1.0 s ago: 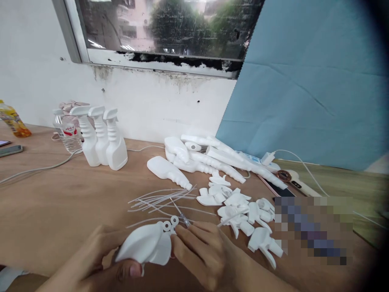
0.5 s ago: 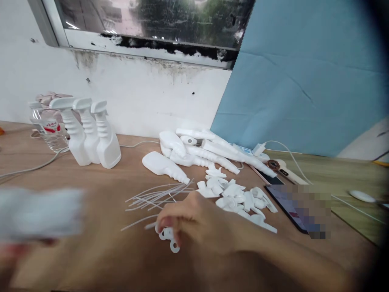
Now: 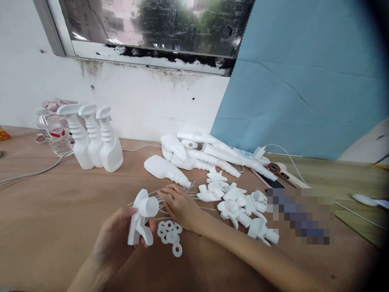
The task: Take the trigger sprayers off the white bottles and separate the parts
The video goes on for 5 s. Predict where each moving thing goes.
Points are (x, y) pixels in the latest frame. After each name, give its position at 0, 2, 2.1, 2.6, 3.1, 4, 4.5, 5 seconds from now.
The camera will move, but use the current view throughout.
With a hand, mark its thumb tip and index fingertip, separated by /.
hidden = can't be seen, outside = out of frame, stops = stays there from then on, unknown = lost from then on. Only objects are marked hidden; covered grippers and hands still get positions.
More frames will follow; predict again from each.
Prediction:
white trigger sprayer head: (142, 217) (182, 262) (182, 263) (177, 246) (167, 232) (188, 260) (198, 255) (240, 190)
clear-handled screwdriver: hidden (236, 247) (237, 247) (227, 238) (224, 239) (212, 230) (225, 245) (225, 245)
left hand: (137, 211)/(145, 223) (180, 234)/(187, 266) (181, 234)/(187, 268) (189, 233)/(184, 249) (181, 235)/(173, 228) (190, 236)/(197, 241) unknown

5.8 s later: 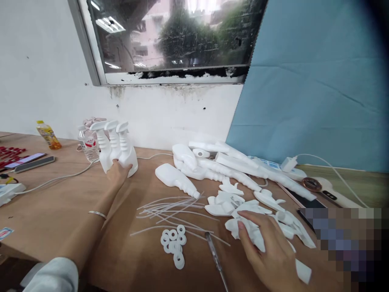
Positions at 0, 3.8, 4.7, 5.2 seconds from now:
clear-handled screwdriver: (215, 258) (215, 258) (215, 258) (237, 267)
white ribbed-neck bottle: (128, 157) (172, 166) stops
white trigger sprayer head: (123, 127) hidden (194, 248) (193, 258)
left hand: (131, 165)/(118, 161) (157, 209)/(154, 208) (201, 270)/(194, 232) (203, 275)/(204, 264)

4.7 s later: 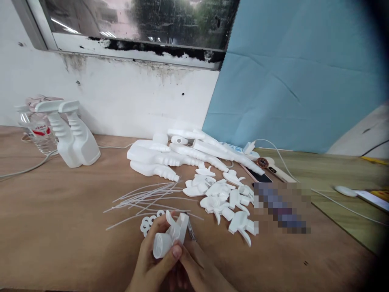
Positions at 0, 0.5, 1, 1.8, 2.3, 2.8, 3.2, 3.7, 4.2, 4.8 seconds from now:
clear-handled screwdriver: (191, 233) (210, 237) (224, 259) (217, 269) (213, 239) (211, 239) (210, 239) (207, 272) (195, 275) (205, 240)
white trigger sprayer head: (171, 236) (173, 247) (180, 254) (178, 251) (174, 252) (172, 249) (171, 249) (170, 240) (165, 236) (164, 239)
white ring washer: hidden (172, 248) (179, 258) (177, 254) (173, 254) (170, 251) (170, 250) (171, 242) (164, 237) (163, 240)
left hand: (179, 248)/(173, 215) (181, 250)/(182, 241) (182, 259)/(185, 244) (180, 255)/(180, 243) (179, 253)/(178, 245) (175, 252)/(175, 243) (176, 251)/(176, 243) (168, 239)/(169, 230) (167, 237)/(165, 229) (166, 239)/(166, 230)
right hand: (176, 236)/(169, 262) (204, 227)/(210, 235) (215, 253)/(214, 257) (205, 263)/(204, 273) (202, 234)/(203, 240) unknown

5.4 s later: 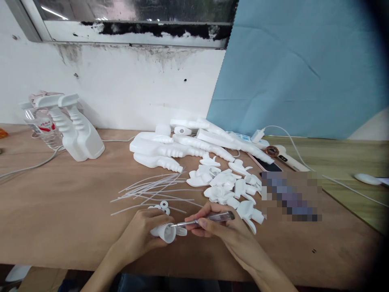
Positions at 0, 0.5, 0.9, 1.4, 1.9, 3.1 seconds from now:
clear-handled screwdriver: (204, 221) (200, 221) (197, 221) (204, 236) (189, 220) (199, 205)
white trigger sprayer head: (168, 233) (164, 232) (164, 218) (191, 189) (216, 163) hidden
white ring washer: (169, 233) (165, 232) (169, 236) (173, 240) (173, 240) (168, 240)
left hand: (176, 236)/(176, 231) (164, 239)/(168, 241) (161, 218)/(162, 221) (158, 196)/(162, 201) (225, 170)/(223, 164) (143, 217)/(144, 195)
right hand: (200, 217)/(198, 221) (193, 220)/(193, 222) (186, 226)/(184, 224) (197, 240)/(193, 239) (195, 255)/(186, 236) (156, 245)/(166, 204)

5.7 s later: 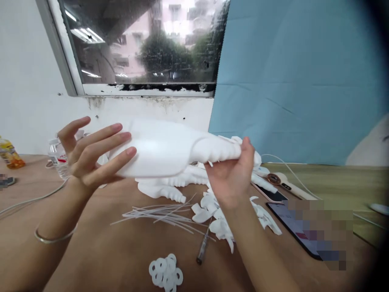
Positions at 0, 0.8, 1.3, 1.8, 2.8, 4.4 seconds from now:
white ribbed-neck bottle: (165, 149) (158, 155) (158, 155) (148, 161) (150, 144) (163, 165)
white trigger sprayer head: (250, 154) (219, 156) (236, 146) (222, 156) (220, 146) (302, 133)
left hand: (133, 158)/(132, 145) (141, 166)/(131, 129) (122, 136)/(137, 138) unknown
right hand: (241, 137)/(229, 140) (202, 146)/(208, 157) (218, 140)/(218, 151) (206, 144)/(211, 159) (200, 147)/(202, 150) (275, 128)/(277, 131)

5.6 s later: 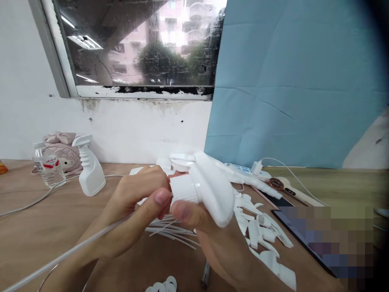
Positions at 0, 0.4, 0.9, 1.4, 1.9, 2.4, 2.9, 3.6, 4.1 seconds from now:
clear-handled screwdriver: (205, 274) (205, 274) (205, 274) (205, 274) (205, 274) (184, 264) (173, 259) (138, 235) (159, 219)
white trigger sprayer head: (204, 185) (204, 175) (262, 155) (327, 132) (160, 233) (157, 235) (149, 231) (154, 229) (151, 224)
thin white dip tube: (79, 247) (93, 237) (55, 167) hidden hidden hidden hidden hidden hidden
left hand: (169, 190)/(162, 218) (173, 184)/(165, 215) (106, 154)/(92, 192) (137, 202)/(140, 209) (161, 246)/(172, 194) (160, 229)/(163, 232) (151, 213)/(156, 238) (154, 213)/(154, 234) (148, 210)/(152, 232)
right hand: (171, 205)/(170, 197) (185, 184)/(182, 198) unknown

